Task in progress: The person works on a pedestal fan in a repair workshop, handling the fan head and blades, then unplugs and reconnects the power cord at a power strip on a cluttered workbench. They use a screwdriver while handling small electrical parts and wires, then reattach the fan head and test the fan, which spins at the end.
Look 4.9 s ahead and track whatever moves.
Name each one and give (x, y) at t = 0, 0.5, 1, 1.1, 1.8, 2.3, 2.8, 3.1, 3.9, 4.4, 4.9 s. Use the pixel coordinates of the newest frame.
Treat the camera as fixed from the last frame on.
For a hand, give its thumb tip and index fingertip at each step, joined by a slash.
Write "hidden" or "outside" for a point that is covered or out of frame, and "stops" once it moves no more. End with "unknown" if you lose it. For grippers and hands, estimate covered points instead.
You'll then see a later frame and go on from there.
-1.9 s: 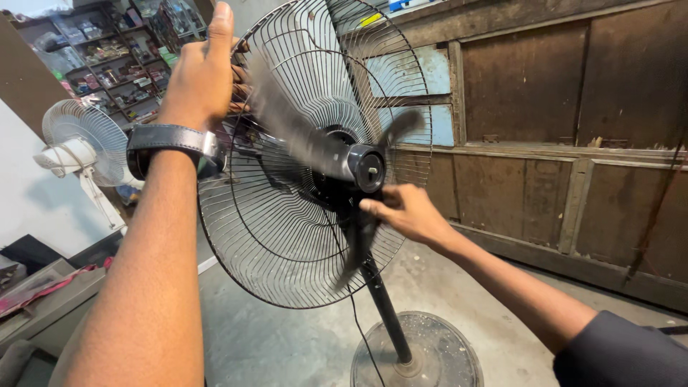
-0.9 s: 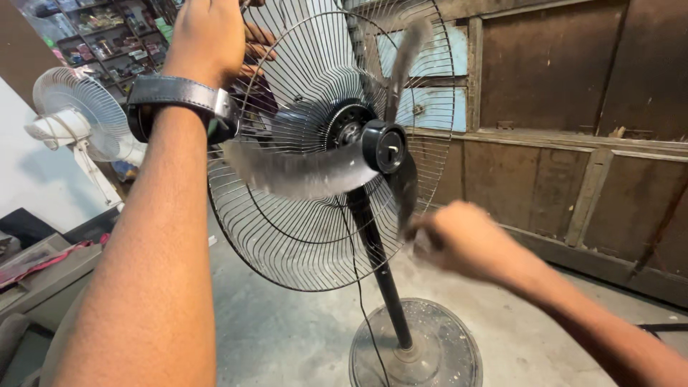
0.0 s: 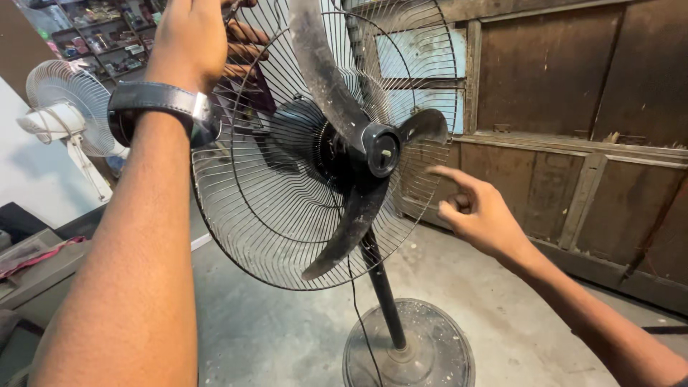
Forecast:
black three-blade fan propeller: (374, 151) (382, 149) (380, 153) (380, 152) (382, 151) (382, 151) (385, 149) (389, 149) (390, 149) (383, 152) (380, 155)
black pedestal fan with wire guard: (331, 145) (335, 145) (340, 135) (341, 133) (338, 141) (345, 137) (346, 123) (348, 122) (350, 135) (346, 144) (348, 130)
left hand: (210, 1)/outside (226, 10)/(228, 4) unknown
right hand: (443, 212)/(429, 181) (432, 154)/(423, 105) (427, 272)/(415, 261) (428, 218)/(422, 183) (441, 206)/(434, 148) (427, 270)/(418, 260) (429, 186)/(422, 121) (404, 219)/(411, 175) (429, 186)/(434, 122) (416, 312)/(407, 317) (434, 182)/(435, 119)

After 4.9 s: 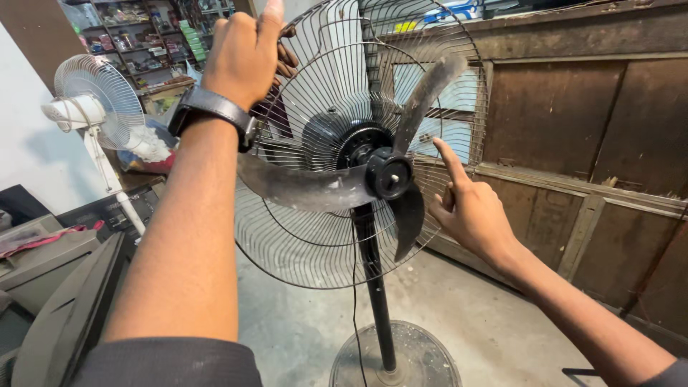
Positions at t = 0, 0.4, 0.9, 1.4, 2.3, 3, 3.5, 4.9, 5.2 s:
black three-blade fan propeller: (388, 175) (380, 178) (377, 179) (380, 180) (380, 176) (382, 173) (386, 191) (418, 250) (418, 250)
black pedestal fan with wire guard: (360, 148) (365, 144) (361, 145) (357, 151) (360, 150) (364, 151) (366, 152) (338, 104) (342, 117)
left hand: (275, 4)/(264, 45) (262, 10)/(251, 48) (245, 12)/(283, 35) (240, 12)/(261, 33) (245, 9)/(280, 33) unknown
right hand: (438, 207)/(444, 146) (384, 304)/(370, 305) (408, 264)/(414, 246) (411, 226)/(431, 171) (393, 287)/(379, 263) (400, 300)/(383, 290) (422, 220)/(437, 154) (463, 182)/(457, 181) (456, 185)/(452, 154)

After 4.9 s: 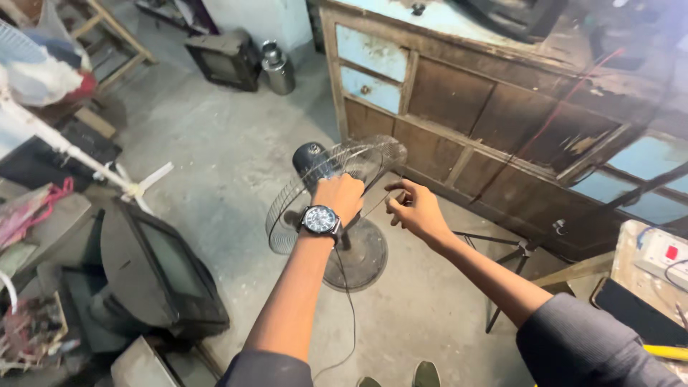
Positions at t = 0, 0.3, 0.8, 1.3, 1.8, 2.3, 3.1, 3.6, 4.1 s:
black pedestal fan with wire guard: (320, 181) (321, 179) (334, 177) (322, 188) stops
small black blade lock cap: (417, 9) (417, 9) (417, 9) (417, 9) (417, 9) (417, 9) (420, 19) (422, 14) (382, 66)
left hand: (362, 202)/(359, 198) (358, 193)/(361, 178) (334, 202)/(313, 161) (378, 180)/(373, 146) (389, 153)/(384, 118) (381, 135)/(374, 97) (368, 162)/(357, 131) (372, 167)/(360, 137) (374, 147)/(360, 107)
right hand: (389, 202)/(386, 191) (385, 206)/(384, 180) (399, 207)/(400, 189) (420, 153)/(422, 142) (428, 105)/(430, 93) (419, 73)/(418, 42) (411, 51)/(426, 52) (410, 47)/(424, 51) (366, 117)/(382, 113)

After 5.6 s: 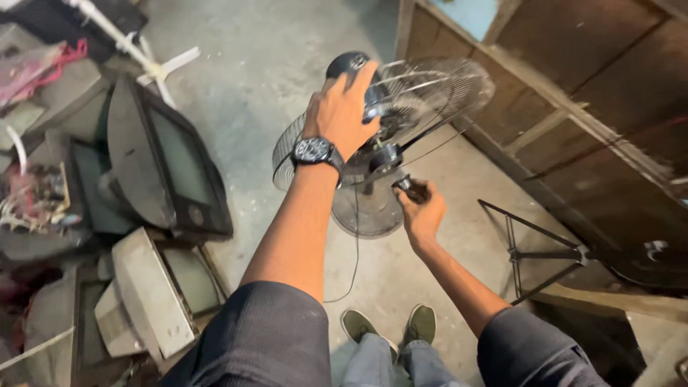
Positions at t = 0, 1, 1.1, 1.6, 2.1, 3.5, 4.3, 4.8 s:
black pedestal fan with wire guard: (387, 113) (397, 117) stops
small black blade lock cap: (406, 186) (395, 172) stops
left hand: (373, 120)/(374, 65) (387, 104)/(382, 51) (387, 102)/(381, 50) (387, 100)/(380, 48) (385, 101)/(378, 48) (384, 98)/(373, 45) (388, 97)/(375, 45) (391, 100)/(379, 48)
right hand: (398, 189)/(412, 184) (395, 177)/(407, 175) (395, 177)/(407, 176) (394, 174)/(407, 175) (404, 164)/(395, 178) (405, 162)/(396, 176) (392, 176)/(401, 169) (397, 175)/(407, 167)

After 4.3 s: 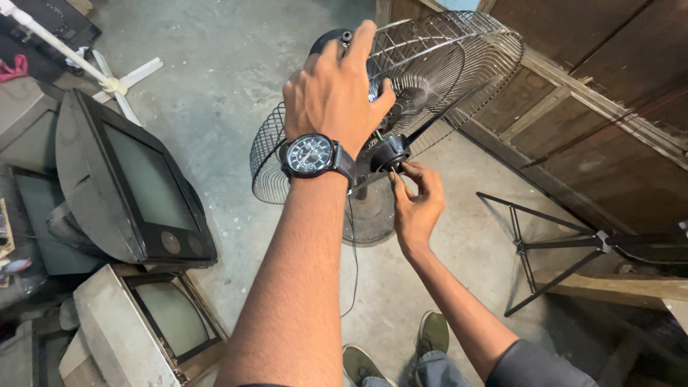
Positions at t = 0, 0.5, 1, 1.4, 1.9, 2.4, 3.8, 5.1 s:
right hand: (392, 176)/(401, 167) (397, 174)/(406, 165) (392, 182)/(400, 170) (414, 173)/(413, 173) (408, 171)/(411, 166) (411, 164)/(411, 167) (413, 162)/(409, 177) (407, 159)/(400, 173)

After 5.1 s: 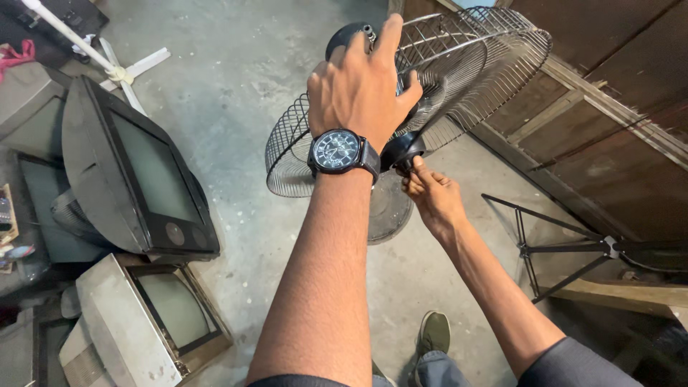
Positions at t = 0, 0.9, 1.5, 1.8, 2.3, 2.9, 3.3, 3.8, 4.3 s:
black pedestal fan with wire guard: (424, 98) (424, 97) (418, 103) (419, 102) (411, 105) (400, 100) (400, 103) (404, 99) (406, 100)
left hand: (410, 78)/(393, 17) (408, 84)/(393, 16) (422, 94)/(398, 17) (422, 90)/(394, 16) (433, 70)/(391, 11) (390, 26)/(392, 24) (395, 26)/(395, 21) (397, 32)/(398, 23) (396, 34)/(398, 22)
right hand: (418, 157)/(410, 172) (399, 168)/(408, 173) (408, 161)/(401, 183) (401, 164)/(409, 184) (395, 171)/(416, 163) (411, 188)/(401, 203) (405, 192)/(433, 171) (435, 168)/(425, 134) (399, 275)/(398, 275)

